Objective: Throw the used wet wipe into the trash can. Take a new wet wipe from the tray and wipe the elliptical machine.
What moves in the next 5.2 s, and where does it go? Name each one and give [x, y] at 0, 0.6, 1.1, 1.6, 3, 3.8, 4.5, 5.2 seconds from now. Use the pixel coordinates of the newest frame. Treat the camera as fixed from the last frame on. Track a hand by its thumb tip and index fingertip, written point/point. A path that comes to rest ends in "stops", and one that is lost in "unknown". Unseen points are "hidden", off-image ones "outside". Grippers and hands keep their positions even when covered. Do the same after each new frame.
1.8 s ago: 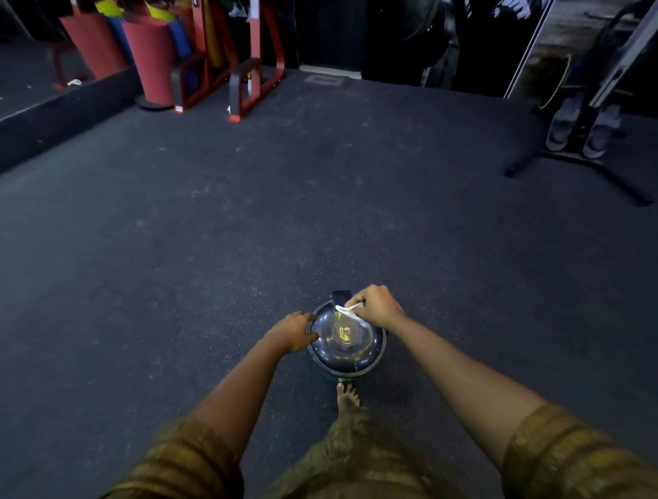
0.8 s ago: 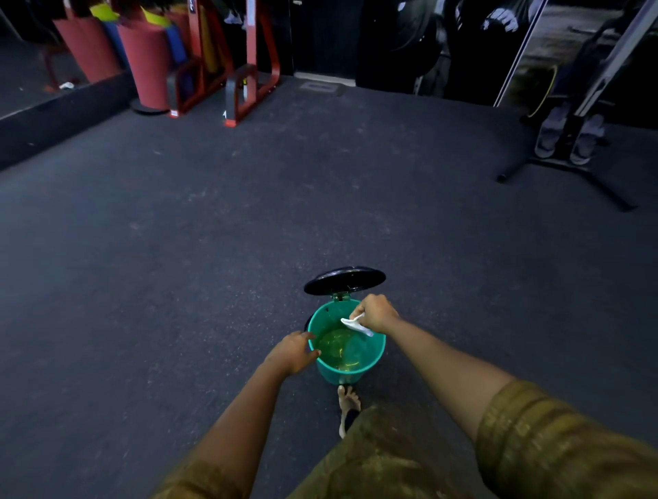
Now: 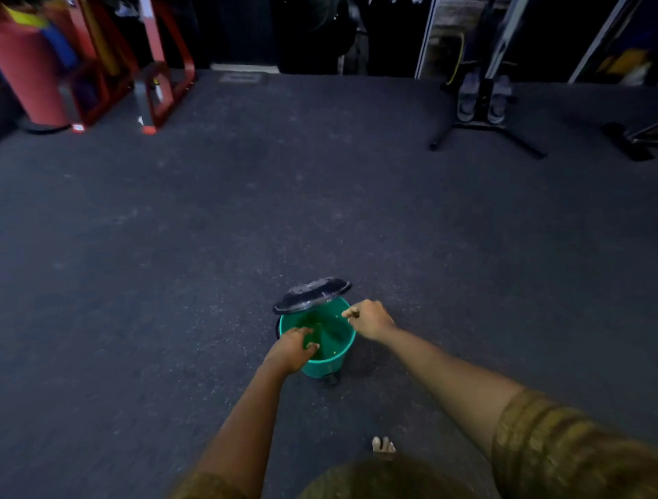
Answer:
left hand: [316, 344]/[310, 329] [433, 364]/[421, 343] outside unknown
right hand: [355, 318]/[347, 316] [486, 368]/[477, 357] outside unknown

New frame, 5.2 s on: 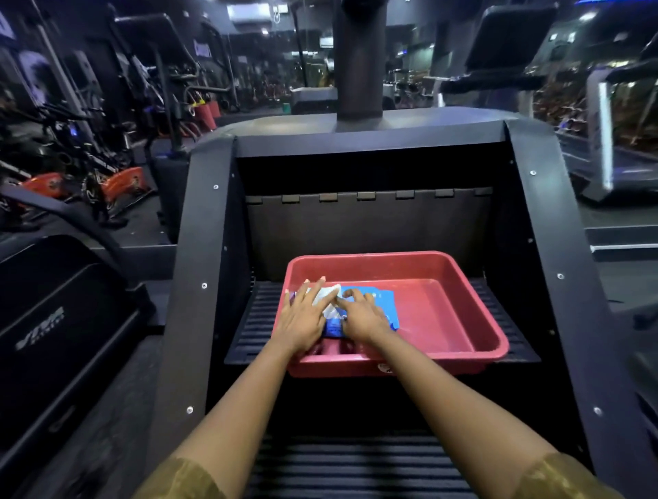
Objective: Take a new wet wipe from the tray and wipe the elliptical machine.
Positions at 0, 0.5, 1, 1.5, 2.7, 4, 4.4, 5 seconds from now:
fresh white wet wipe: hidden hidden hidden hidden [363, 280] [358, 295] [362, 292] [369, 269]
left hand: [318, 312]/[334, 283] [321, 313]/[326, 289] [324, 314]/[324, 289] [324, 313]/[325, 287] [324, 313]/[326, 290] [335, 310]/[344, 288] [340, 309]/[346, 290] [339, 308]/[342, 296]
right hand: [346, 318]/[333, 301] [356, 294]/[350, 290] [344, 294]/[345, 290] [353, 286]/[354, 289] [378, 277]/[367, 268] [362, 298]/[361, 287] [370, 287]/[365, 285] [389, 259]/[375, 261]

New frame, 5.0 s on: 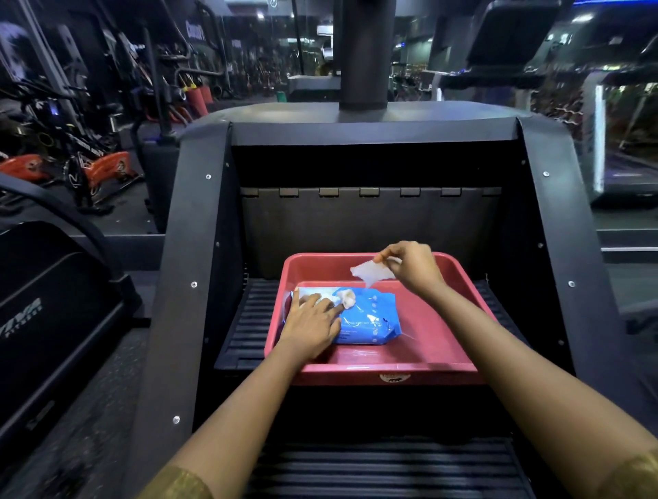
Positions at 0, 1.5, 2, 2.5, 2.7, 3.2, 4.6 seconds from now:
blue wet wipe pack: [347, 316] [343, 317] [345, 316] [338, 331] [338, 331] [338, 331] hidden
fresh white wet wipe: [372, 272] [394, 298] [382, 307] [392, 469] outside hidden hidden
left hand: [339, 312]/[342, 298] [328, 310]/[335, 292] [334, 322]/[334, 290] [326, 445]/[327, 398] outside unknown
right hand: [393, 262]/[378, 263] [351, 300]/[337, 300] [383, 312]/[379, 298] [401, 451]/[393, 437] outside unknown

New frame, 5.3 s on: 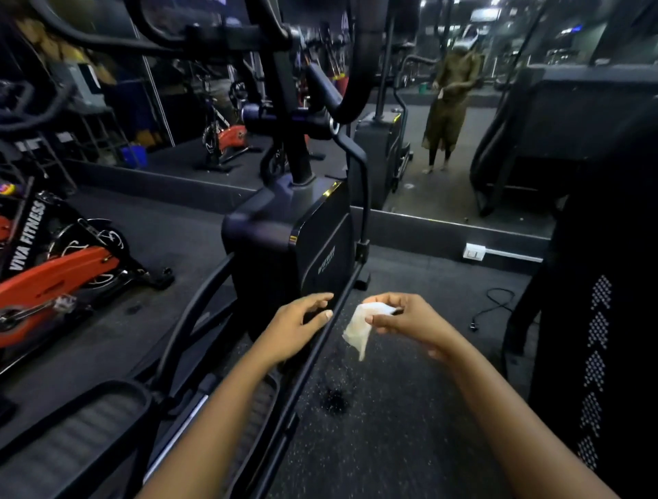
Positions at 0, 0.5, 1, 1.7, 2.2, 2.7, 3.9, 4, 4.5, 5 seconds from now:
fresh white wet wipe: [363, 324] [331, 270] [352, 269] [369, 203] [439, 25] outside outside outside outside outside
left hand: [329, 314]/[335, 294] [331, 255]/[330, 256] [335, 249]/[347, 256] [354, 184]/[357, 177] outside outside outside outside outside outside
right hand: [370, 323]/[365, 309] [343, 250]/[344, 239] [354, 255]/[349, 260] [366, 186]/[367, 179] [447, 10]/[438, 3] outside outside outside outside outside

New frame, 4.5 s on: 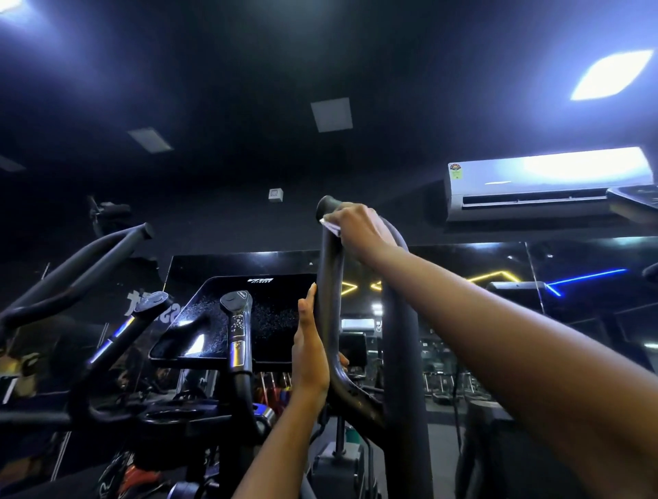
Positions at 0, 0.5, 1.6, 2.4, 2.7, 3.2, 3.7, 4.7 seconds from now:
fresh white wet wipe: [330, 224] [319, 238] [329, 275] [315, 291] [324, 359] [335, 307] [371, 411] [353, 384]
left hand: [305, 301]/[320, 281] [309, 298]/[321, 283] [308, 296]/[325, 286] [290, 308]/[315, 298] [295, 314]/[319, 306] [317, 311]/[322, 301] [334, 324]/[311, 301] [323, 328]/[308, 303]
right hand: [340, 226]/[334, 240] [339, 248]/[324, 250] [340, 291]/[324, 276] [326, 296]/[320, 306] [332, 401]/[321, 396] [344, 321]/[333, 320] [387, 433]/[364, 426] [352, 382]/[331, 377]

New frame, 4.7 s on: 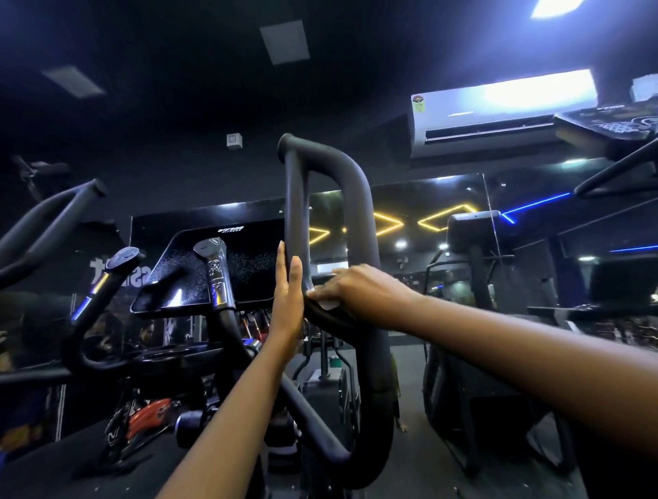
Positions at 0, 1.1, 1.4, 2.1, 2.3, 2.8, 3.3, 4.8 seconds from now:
fresh white wet wipe: [325, 300] [324, 143] [361, 173] [303, 153] [321, 158] [335, 198] [351, 221] [347, 229]
left hand: [295, 257]/[279, 238] [318, 209]/[286, 178] [316, 208]/[284, 178] [315, 209]/[284, 180] [314, 210]/[284, 180] [314, 207]/[283, 181] [317, 210]/[287, 182] [315, 249]/[283, 218]
right hand: [324, 299]/[306, 297] [335, 147]/[314, 141] [372, 186]/[356, 165] [311, 148]/[300, 147] [336, 170]/[334, 175] [358, 195]/[344, 204] [376, 236]/[370, 243] [358, 230]/[342, 223]

